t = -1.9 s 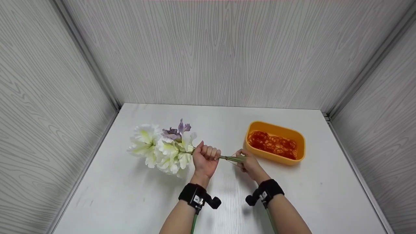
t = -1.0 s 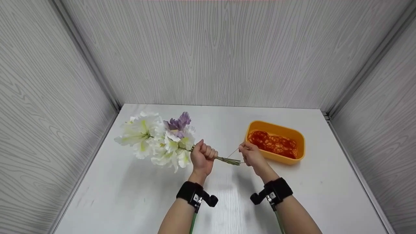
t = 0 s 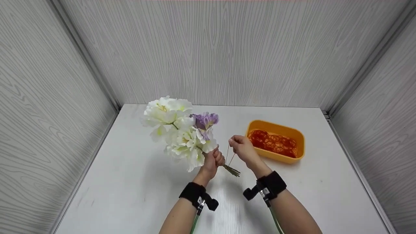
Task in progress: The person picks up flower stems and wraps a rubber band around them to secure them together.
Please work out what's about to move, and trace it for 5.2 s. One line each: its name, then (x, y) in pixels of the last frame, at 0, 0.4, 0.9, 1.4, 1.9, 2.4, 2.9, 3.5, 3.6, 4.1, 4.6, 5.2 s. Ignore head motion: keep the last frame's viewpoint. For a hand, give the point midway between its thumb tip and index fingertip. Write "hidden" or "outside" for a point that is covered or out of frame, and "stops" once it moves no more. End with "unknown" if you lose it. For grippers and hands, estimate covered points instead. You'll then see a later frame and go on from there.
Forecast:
bunch of white and purple artificial flowers: (188, 133) (167, 151) (158, 154) (160, 155) (164, 147) (162, 143) (163, 140) (179, 134) (179, 134) (163, 152) (157, 159) (162, 148)
thin red rubber band: (229, 157) (223, 152) (219, 147) (223, 148) (226, 156) (229, 152) (229, 152) (227, 157) (227, 161) (221, 151) (219, 147) (223, 155)
left hand: (213, 149) (199, 145) (190, 137) (192, 138) (195, 142) (195, 141) (197, 142) (208, 146) (209, 148) (196, 146) (189, 140) (192, 141)
right hand: (227, 140) (225, 142) (218, 154) (225, 151) (230, 148) (231, 144) (229, 142) (225, 145) (223, 144) (221, 144) (223, 148) (227, 149)

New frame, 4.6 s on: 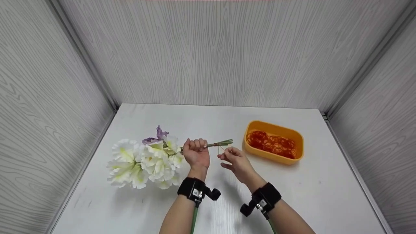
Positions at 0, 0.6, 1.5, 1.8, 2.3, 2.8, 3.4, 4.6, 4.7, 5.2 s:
bunch of white and purple artificial flowers: (157, 161) (162, 149) (160, 143) (158, 144) (176, 133) (172, 143) (154, 158) (157, 161) (157, 160) (160, 149)
thin red rubber band: (219, 148) (223, 156) (228, 158) (228, 157) (228, 165) (227, 158) (218, 152) (221, 148) (222, 149) (225, 149)
left hand: (189, 141) (192, 143) (191, 144) (192, 144) (207, 148) (207, 148) (190, 143) (188, 140) (189, 141) (192, 142)
right hand: (222, 149) (226, 150) (232, 150) (231, 149) (223, 153) (225, 151) (218, 158) (219, 155) (222, 153) (230, 147)

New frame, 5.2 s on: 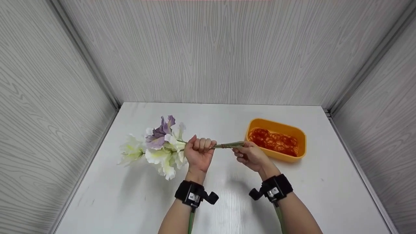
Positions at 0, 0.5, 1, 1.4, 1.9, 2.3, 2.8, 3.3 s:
left hand: (194, 139) (192, 139) (192, 140) (193, 141) (194, 141) (202, 144) (198, 143) (192, 144)
right hand: (232, 145) (236, 142) (239, 143) (241, 145) (241, 145) (232, 146) (232, 147) (238, 146)

